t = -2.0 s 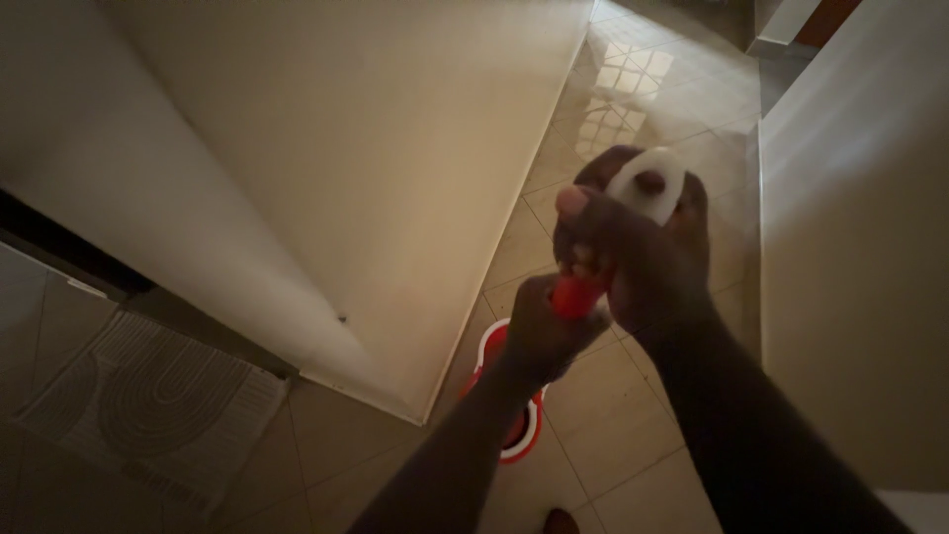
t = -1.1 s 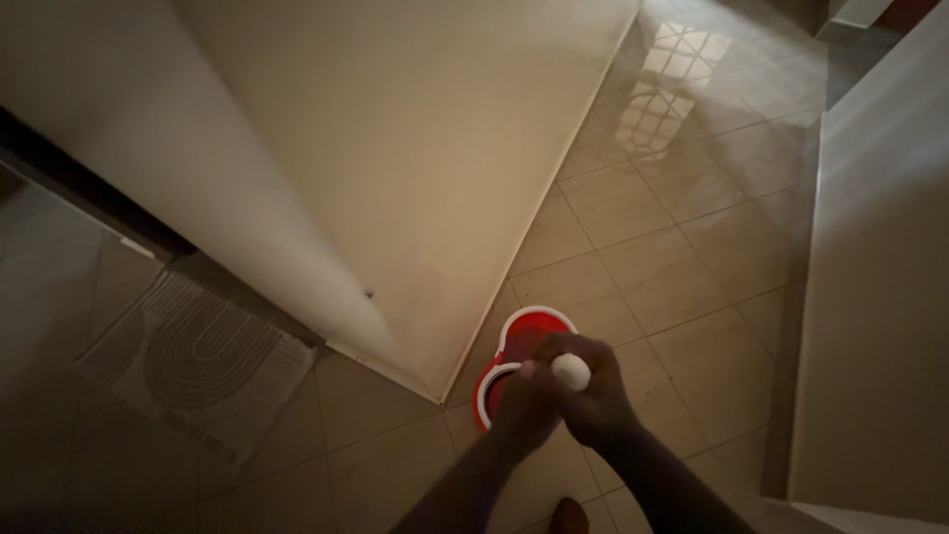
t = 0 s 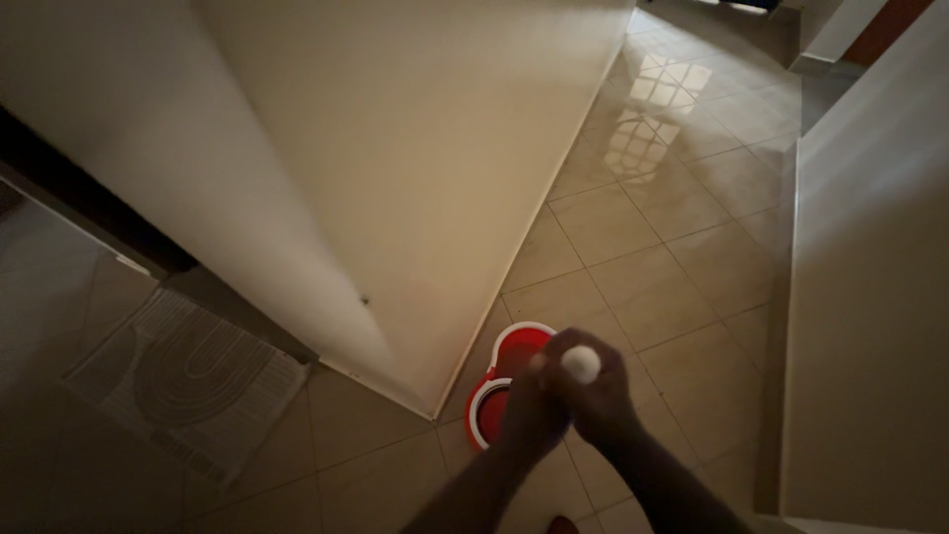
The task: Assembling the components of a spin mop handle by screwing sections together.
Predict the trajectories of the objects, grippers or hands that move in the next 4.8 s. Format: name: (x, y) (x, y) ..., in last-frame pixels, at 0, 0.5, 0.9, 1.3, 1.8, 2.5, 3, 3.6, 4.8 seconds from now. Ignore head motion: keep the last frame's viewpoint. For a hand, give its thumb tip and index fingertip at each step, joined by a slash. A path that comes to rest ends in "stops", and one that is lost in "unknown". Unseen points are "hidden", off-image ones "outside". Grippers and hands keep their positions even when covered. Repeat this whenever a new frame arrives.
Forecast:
red and white spin mop handle: (560, 374) (645, 294) (582, 337) (551, 366) (633, 247) (574, 369) (656, 259) (578, 342) (623, 245)
left hand: (576, 373)/(582, 365) (674, 303)/(654, 296) (613, 343)/(606, 292) (565, 369)/(569, 359) (679, 287)/(642, 270) (594, 376)/(589, 363) (690, 299)/(670, 263) (601, 355)/(588, 329) (636, 277)/(613, 245)
right hand: (547, 361)/(554, 365) (635, 225)/(654, 201) (558, 287)/(583, 304) (531, 352)/(543, 353) (569, 238)/(588, 258) (552, 335)/(562, 356) (606, 194)/(613, 226) (567, 285)/(577, 313) (569, 315)/(580, 262)

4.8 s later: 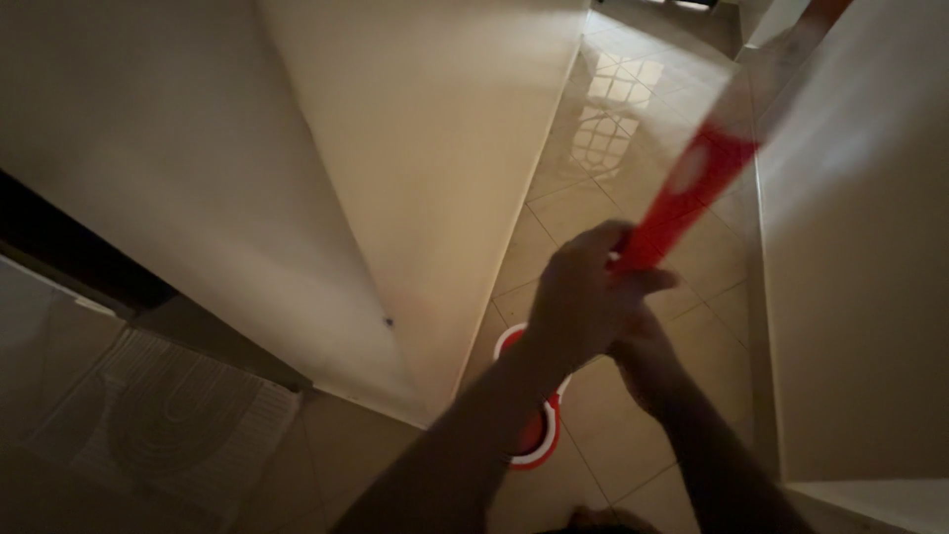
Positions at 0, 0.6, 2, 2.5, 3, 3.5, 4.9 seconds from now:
red and white spin mop handle: (647, 249) (720, 171) (663, 201) (639, 195) (646, 169) (649, 191) (638, 213)
left hand: (673, 279)/(642, 251) (684, 187)/(656, 201) (602, 202)/(594, 199) (674, 188)/(634, 162) (673, 187)/(660, 173) (660, 212)/(639, 203) (641, 232)/(632, 220)
right hand: (598, 319)/(598, 268) (675, 177)/(680, 195) (630, 197)/(635, 214) (610, 218)/(596, 215) (676, 129)/(662, 96) (663, 101)/(674, 113) (641, 153)/(652, 163)

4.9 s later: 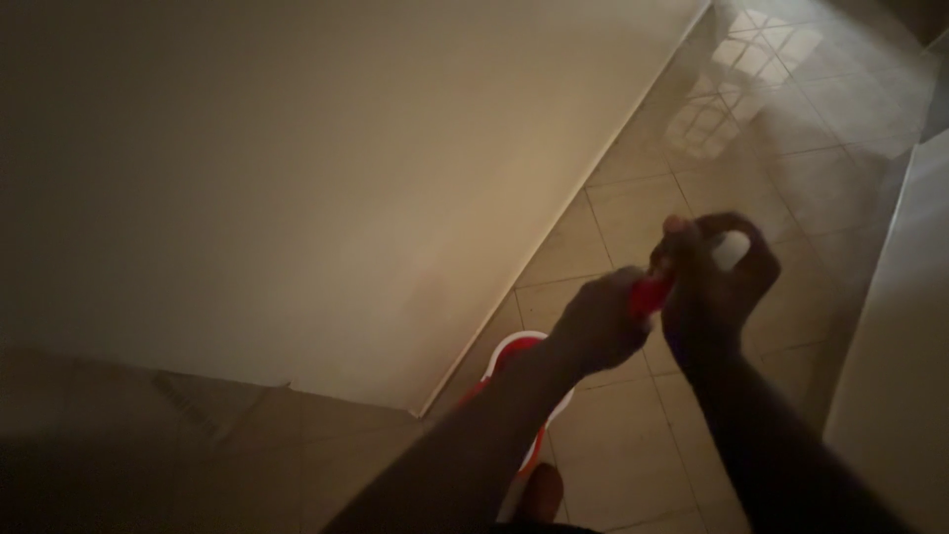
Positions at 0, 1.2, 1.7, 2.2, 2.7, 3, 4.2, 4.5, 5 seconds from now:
red and white spin mop handle: (648, 294) (684, 260) (673, 250) (636, 274) (597, 322) (576, 347) (663, 261) (631, 266) (619, 294)
left hand: (651, 313)/(647, 289) (702, 283)/(683, 237) (681, 276)/(673, 242) (642, 300)/(635, 264) (605, 336)/(599, 312) (587, 362)/(578, 342) (706, 284)/(694, 268) (672, 280)/(661, 265) (636, 305)/(629, 298)
right hand: (673, 217)/(684, 237) (751, 130)/(774, 145) (709, 142)/(716, 189) (653, 195)/(657, 218) (601, 272)/(605, 289) (566, 323)/(574, 332) (672, 160)/(675, 213) (634, 184)/(640, 225) (619, 236)/(618, 266)

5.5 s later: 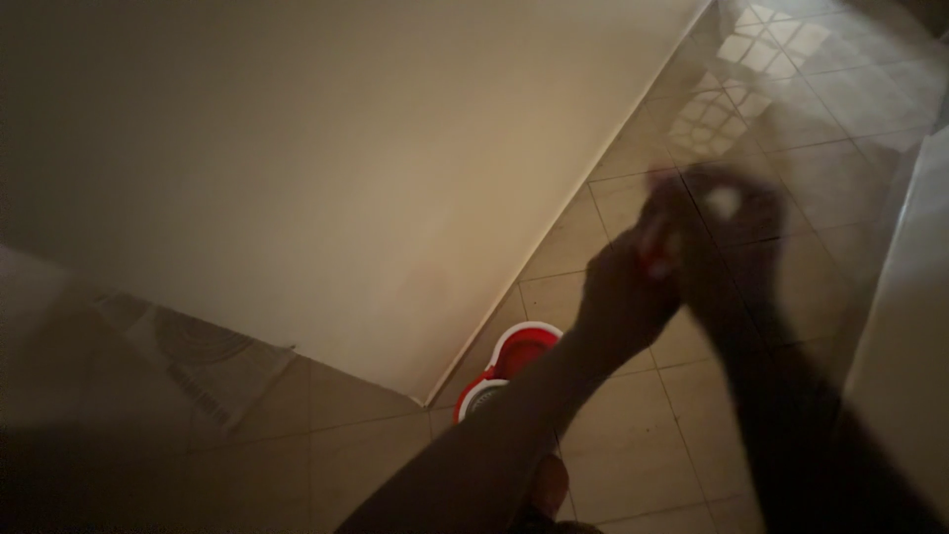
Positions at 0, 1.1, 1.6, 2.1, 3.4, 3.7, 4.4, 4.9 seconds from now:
red and white spin mop handle: (655, 260) (654, 269) (608, 295) (601, 339) (655, 281) (644, 293) (605, 340) (602, 351)
left hand: (683, 272)/(671, 247) (670, 272)/(672, 238) (615, 324)/(602, 297) (623, 350)/(602, 321) (695, 291)/(680, 283) (677, 293)/(660, 276) (612, 339)/(606, 342) (618, 358)/(612, 344)
right hand: (654, 197)/(653, 208) (656, 193)/(664, 234) (627, 233)/(624, 264) (602, 285)/(605, 312) (660, 191)/(666, 251) (643, 224)/(641, 272) (595, 291)/(590, 315) (584, 300)/(586, 334)

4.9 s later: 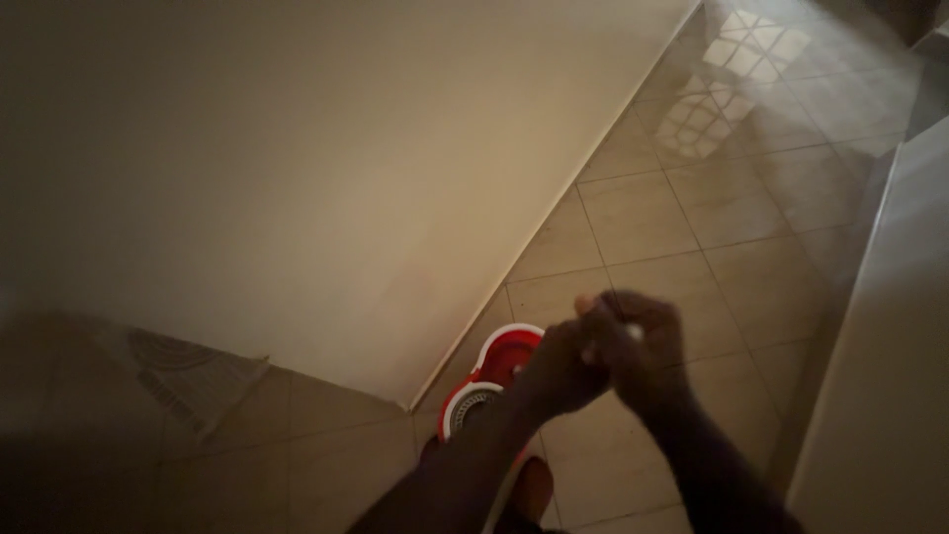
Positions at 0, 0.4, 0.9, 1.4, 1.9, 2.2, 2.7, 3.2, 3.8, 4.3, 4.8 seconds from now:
red and white spin mop handle: (601, 352) (695, 316) (658, 313) (639, 320) (605, 349) (564, 380) (669, 275) (643, 286) (623, 288) (598, 333) (562, 347)
left hand: (617, 358)/(610, 343) (726, 316)/(695, 302) (695, 311)/(679, 289) (671, 324)/(658, 310) (620, 356)/(611, 354) (595, 359)/(590, 353) (700, 279)/(687, 231) (696, 280)/(669, 226) (652, 301)/(653, 261) (609, 339)/(605, 334) (578, 343)/(570, 335)
right hand: (584, 302)/(586, 335) (710, 208)/(703, 281) (673, 214)/(673, 280) (645, 249)/(645, 297) (597, 302)/(592, 330) (559, 349)/(561, 361) (663, 213)/(673, 255) (665, 169)/(653, 238) (628, 215)/(624, 263) (591, 278)/(591, 313) (552, 311)/(559, 332)

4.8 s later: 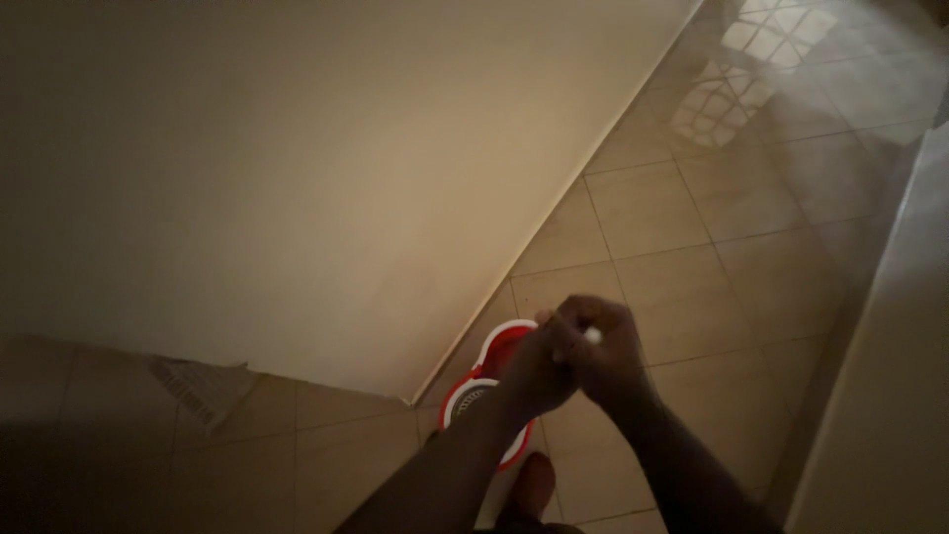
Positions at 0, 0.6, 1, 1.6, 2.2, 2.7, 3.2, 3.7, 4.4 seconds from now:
red and white spin mop handle: (566, 352) (644, 288) (647, 292) (632, 326) (604, 351) (629, 318) (683, 264) (649, 285) (604, 304)
left hand: (583, 347)/(575, 339) (689, 292)/(677, 272) (691, 293)/(680, 270) (653, 325)/(651, 319) (620, 358)/(616, 348) (658, 328)/(658, 290) (722, 275)/(706, 250) (691, 283)/(682, 257) (624, 310)/(623, 306)
right hand: (556, 316)/(562, 338) (629, 224)/(647, 268) (645, 225)/(656, 267) (629, 277)/(630, 295) (588, 317)/(595, 337) (626, 276)/(623, 290) (684, 177)/(691, 228) (641, 214)/(656, 249) (597, 263)/(610, 294)

